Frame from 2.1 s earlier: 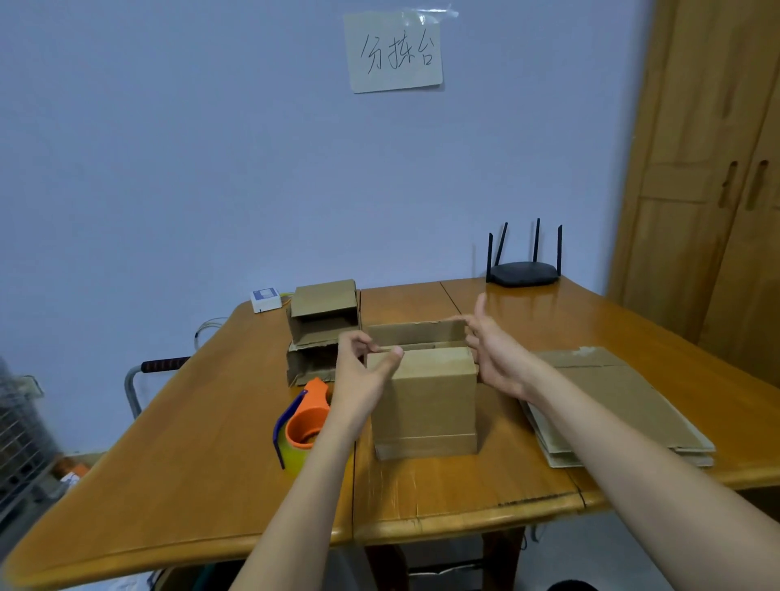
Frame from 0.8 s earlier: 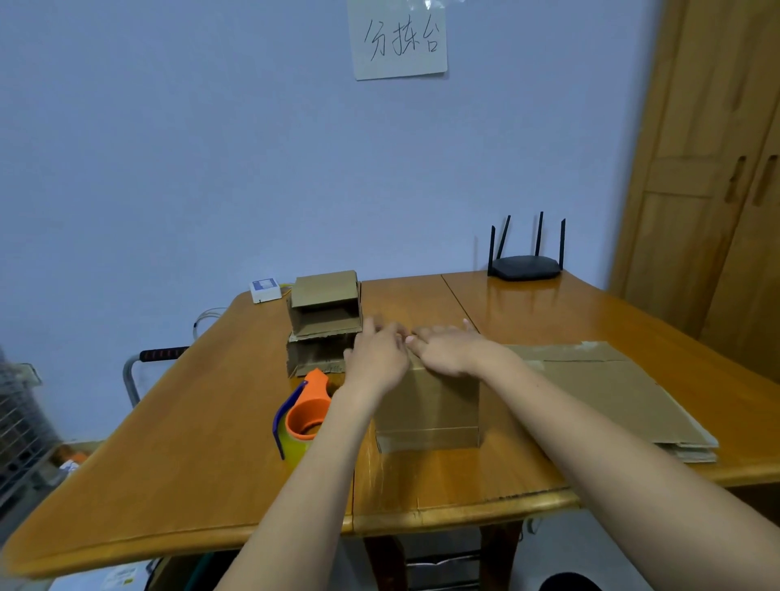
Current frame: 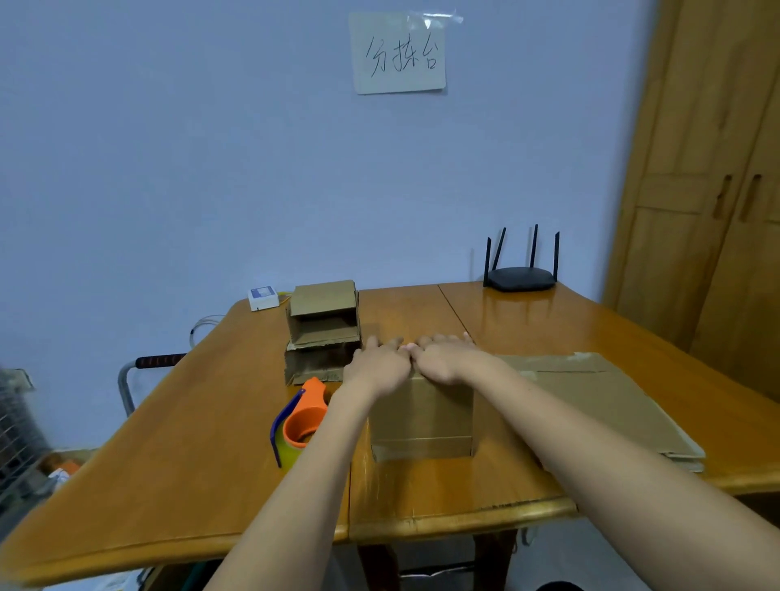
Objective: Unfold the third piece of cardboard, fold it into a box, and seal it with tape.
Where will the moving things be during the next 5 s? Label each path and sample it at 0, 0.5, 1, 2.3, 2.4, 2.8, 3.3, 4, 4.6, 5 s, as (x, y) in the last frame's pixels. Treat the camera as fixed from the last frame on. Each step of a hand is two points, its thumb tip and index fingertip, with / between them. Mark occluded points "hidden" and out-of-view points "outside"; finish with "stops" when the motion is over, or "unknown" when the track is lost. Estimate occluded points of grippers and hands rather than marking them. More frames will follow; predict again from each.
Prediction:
orange tape dispenser with yellow tape roll: (302, 425) (302, 425) (309, 431) (343, 368) (341, 369) (340, 367) (337, 356) (295, 382) (292, 380) (282, 358)
left hand: (403, 345)/(401, 334) (323, 353)/(322, 334) (299, 428)/(287, 419) (327, 375)/(340, 372) (329, 376)/(342, 372) (329, 377)/(353, 363) (326, 362)/(347, 354) (289, 383)/(310, 373) (275, 381)/(303, 370) (270, 351)/(289, 337)
right hand: (411, 341)/(417, 339) (388, 320)/(387, 322) (349, 340)/(339, 324) (379, 312)/(391, 309) (381, 313)/(392, 310) (390, 311)/(398, 314) (399, 297)/(406, 301) (425, 288)/(432, 293) (438, 285)/(446, 288) (447, 298)/(443, 303)

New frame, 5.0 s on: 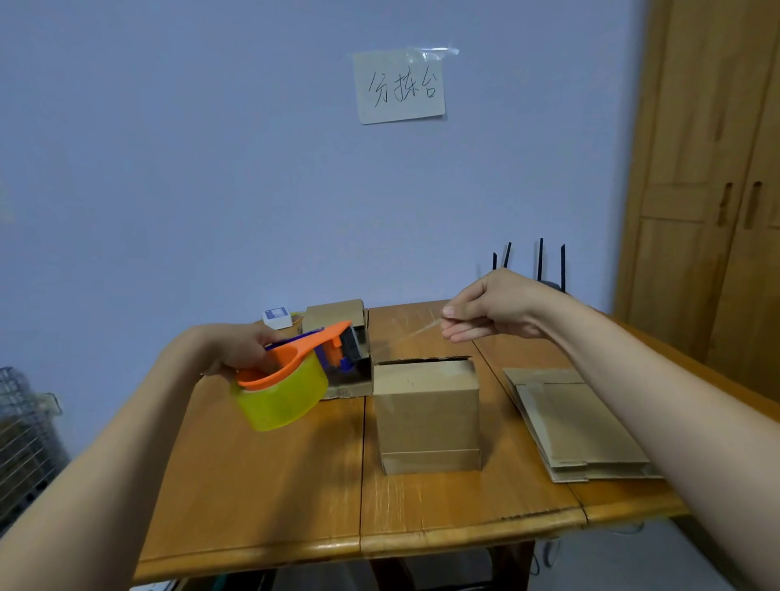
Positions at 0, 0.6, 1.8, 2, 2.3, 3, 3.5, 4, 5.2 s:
orange tape dispenser with yellow tape roll: (292, 375) (338, 322) (416, 300) (419, 302) (417, 302) (414, 305) stops
left hand: (282, 370)/(300, 356) (321, 298)/(346, 283) (422, 268)/(437, 275) (425, 269)/(441, 275) (423, 269)/(437, 277) (420, 273)/(434, 279) (420, 276)/(434, 282) (423, 275)/(436, 281) (417, 278)/(427, 278)
right hand: (446, 316)/(443, 320) (482, 330)/(479, 329) (493, 410)/(493, 409) (487, 414)/(486, 414) (480, 415)/(478, 413) (472, 417)/(475, 417) (478, 362)/(482, 353) (442, 415)/(470, 383) (447, 414)/(466, 388)

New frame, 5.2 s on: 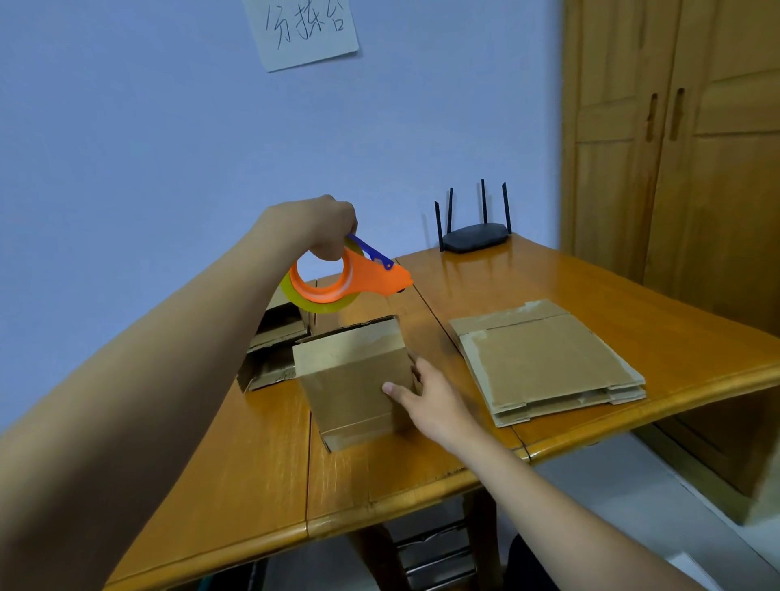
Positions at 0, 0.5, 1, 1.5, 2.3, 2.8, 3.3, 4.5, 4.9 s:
orange tape dispenser with yellow tape roll: (339, 274) (349, 272) (355, 276) (326, 290) (310, 316) (309, 324) (309, 323) (311, 325) (305, 322)
left hand: (331, 241)/(345, 240) (338, 240)/(346, 243) (339, 240)/(347, 241) (306, 256)/(317, 262) (293, 287)/(309, 280) (293, 298)/(309, 283) stops
right hand: (383, 381)/(405, 349) (350, 369)/(347, 331) (317, 356)/(344, 316) (325, 380)/(354, 340) (334, 381)/(362, 346) (333, 383)/(363, 350) (332, 383)/(376, 329) (329, 377)/(366, 324) (329, 377)/(365, 324)

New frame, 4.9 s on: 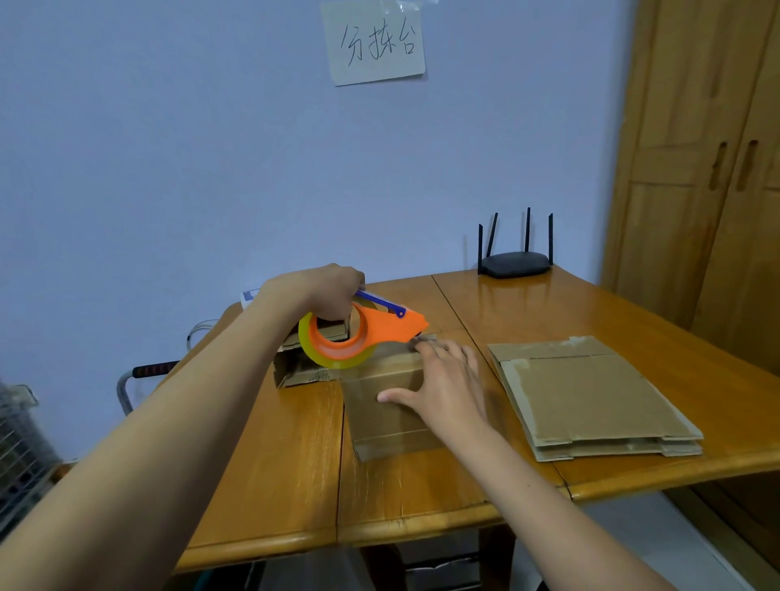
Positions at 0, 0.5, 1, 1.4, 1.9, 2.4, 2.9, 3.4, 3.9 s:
orange tape dispenser with yellow tape roll: (355, 328) (351, 330) (309, 323) (304, 347) (310, 323) (303, 354) (308, 367) stops
left hand: (343, 302)/(358, 293) (337, 304)/(357, 290) (289, 297)/(315, 290) (281, 327)/(302, 313) (287, 295)/(304, 292) (275, 331)/(301, 323) (282, 357)/(301, 340) (281, 358)/(304, 340) (289, 365)/(304, 343)
right hand: (376, 385)/(414, 338) (376, 385)/(414, 335) (375, 384)/(414, 333) (374, 386)/(408, 330) (375, 387)/(411, 330) (376, 386)/(403, 326) (377, 385)/(399, 336) (375, 391)/(390, 333) (380, 392)/(379, 338)

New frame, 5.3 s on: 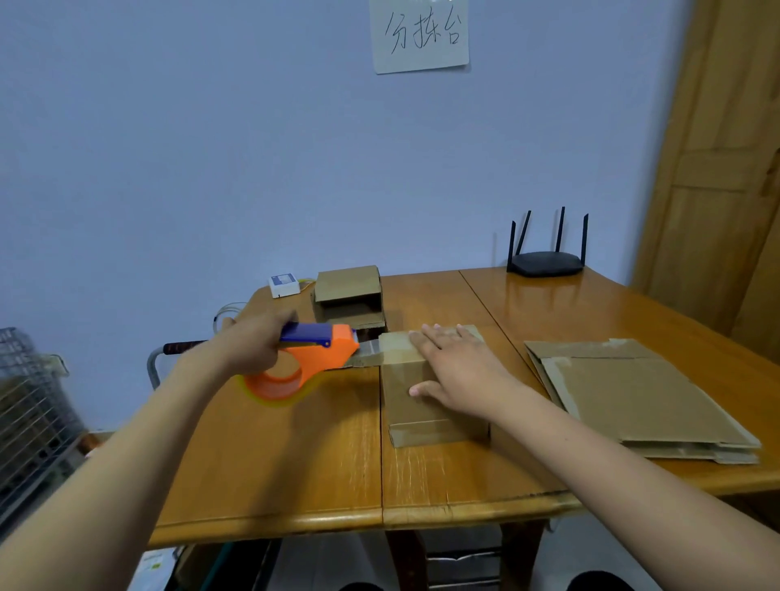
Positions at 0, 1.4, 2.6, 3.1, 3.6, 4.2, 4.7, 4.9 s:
orange tape dispenser with yellow tape roll: (296, 362) (322, 391) (309, 396) (316, 390) (327, 372) (296, 401) (333, 422) (334, 421)
left hand: (261, 338)/(291, 330) (298, 382)/(320, 364) (286, 401)/(305, 372) (290, 376)/(318, 361) (314, 343)/(336, 327) (275, 378)/(277, 380) (321, 419)/(306, 410) (322, 422)/(309, 410)
right hand: (409, 385)/(411, 325) (381, 388)/(385, 327) (376, 393)/(372, 330) (377, 393)/(373, 329) (376, 395)/(378, 324) (381, 405)/(379, 324) stops

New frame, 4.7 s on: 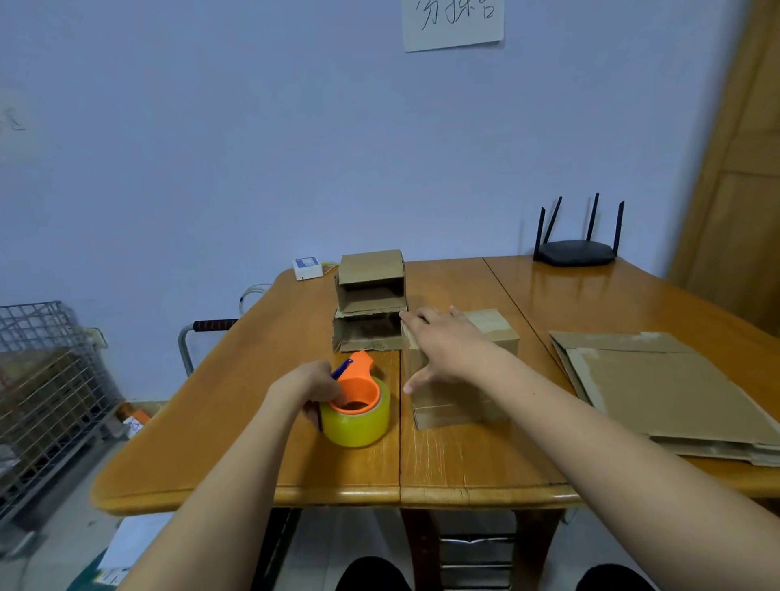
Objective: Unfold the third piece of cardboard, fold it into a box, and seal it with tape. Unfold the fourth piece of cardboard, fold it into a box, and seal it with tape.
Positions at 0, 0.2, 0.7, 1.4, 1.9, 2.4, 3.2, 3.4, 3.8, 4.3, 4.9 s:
brown cardboard box: (459, 370) (459, 371) (465, 371) (463, 338) (435, 324) (407, 351) (383, 225) (374, 227) (372, 238) stops
left hand: (343, 398)/(328, 388) (344, 401)/(331, 389) (411, 304)/(400, 310) (413, 289)/(406, 308) (393, 278)/(387, 288) (401, 283)/(418, 264) (336, 212)/(352, 230) (321, 222)/(336, 235) (327, 228)/(339, 241) (338, 218)/(328, 209) (488, 293)/(464, 293)
right hand: (403, 388)/(402, 306) (403, 389)/(404, 304) (490, 281)/(506, 278) (497, 293)/(489, 287) (474, 278)/(469, 264) (440, 265)/(434, 278) (412, 196)/(407, 208) (400, 204)/(397, 212) (396, 221)/(392, 225) (411, 203)/(420, 211) (513, 299)/(537, 296)

